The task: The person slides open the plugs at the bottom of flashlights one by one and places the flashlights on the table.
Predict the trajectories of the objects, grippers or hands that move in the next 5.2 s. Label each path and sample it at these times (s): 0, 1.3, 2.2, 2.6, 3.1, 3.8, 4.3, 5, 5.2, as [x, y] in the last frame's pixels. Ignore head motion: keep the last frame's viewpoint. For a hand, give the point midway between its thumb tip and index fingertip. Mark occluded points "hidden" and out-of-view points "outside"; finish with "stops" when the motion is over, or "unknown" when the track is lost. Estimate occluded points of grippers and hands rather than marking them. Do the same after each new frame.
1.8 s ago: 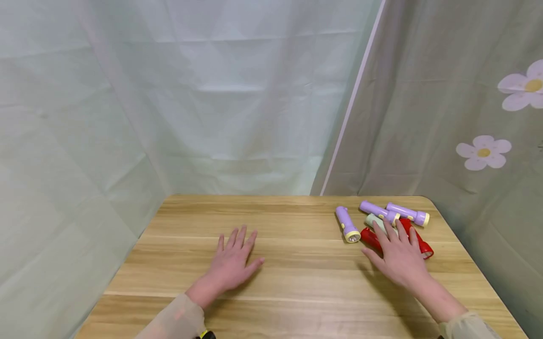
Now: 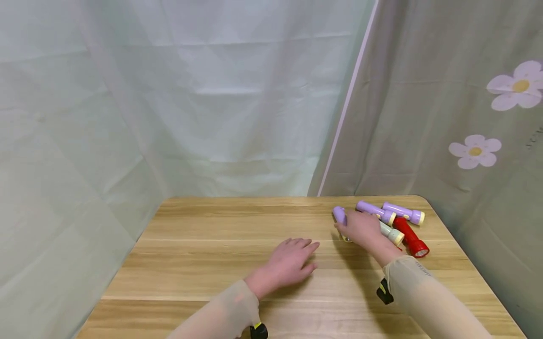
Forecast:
purple flashlight: [343, 223] [332, 221] [330, 220] [330, 221] [329, 221] [330, 222] [331, 226] [333, 235] [332, 237]
left hand: [309, 254] [306, 256] [305, 259] [305, 260] [297, 256] [282, 245] [274, 242] [274, 238] [275, 237]
right hand: [333, 225] [326, 226] [326, 229] [325, 229] [324, 231] [326, 231] [327, 235] [327, 241] [325, 243]

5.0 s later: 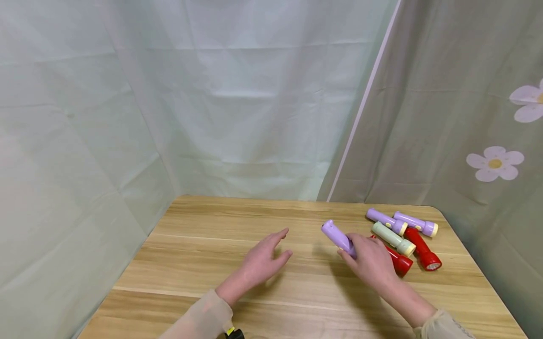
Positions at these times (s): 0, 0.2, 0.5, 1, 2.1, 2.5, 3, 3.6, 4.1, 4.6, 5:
purple flashlight: [341, 241] [340, 243] [337, 244] [328, 243] [319, 241] stops
left hand: [281, 240] [282, 240] [286, 239] [295, 236] [302, 230] [301, 229] [300, 229] [301, 230] stops
right hand: [334, 247] [333, 249] [330, 250] [321, 250] [311, 246] stops

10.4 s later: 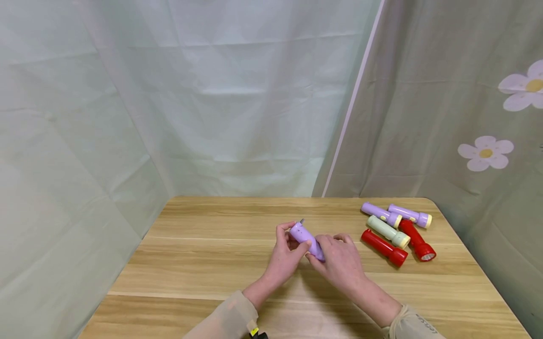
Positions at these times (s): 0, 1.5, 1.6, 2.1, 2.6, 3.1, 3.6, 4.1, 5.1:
purple flashlight: [309, 242] [309, 242] [308, 241] [309, 237] [307, 235] [303, 234] [289, 235] [270, 235] [211, 230]
left hand: [294, 233] [294, 233] [294, 232] [296, 236] [300, 237] [295, 235] [279, 235] [259, 235] [199, 229]
right hand: [303, 250] [303, 249] [303, 249] [305, 244] [302, 242] [297, 242] [303, 243] [312, 251] [319, 254]

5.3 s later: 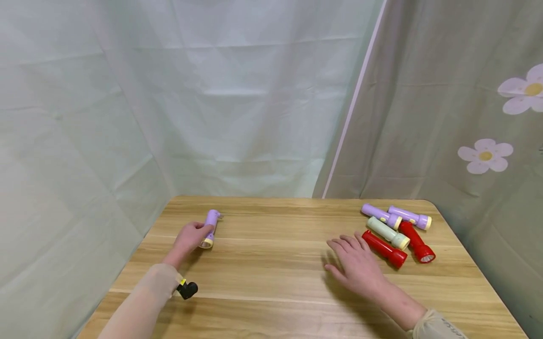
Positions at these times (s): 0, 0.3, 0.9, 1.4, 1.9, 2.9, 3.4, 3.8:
left hand: [198, 228] [197, 228] [196, 229] [195, 228] [194, 228] [196, 212] [224, 214] [247, 228]

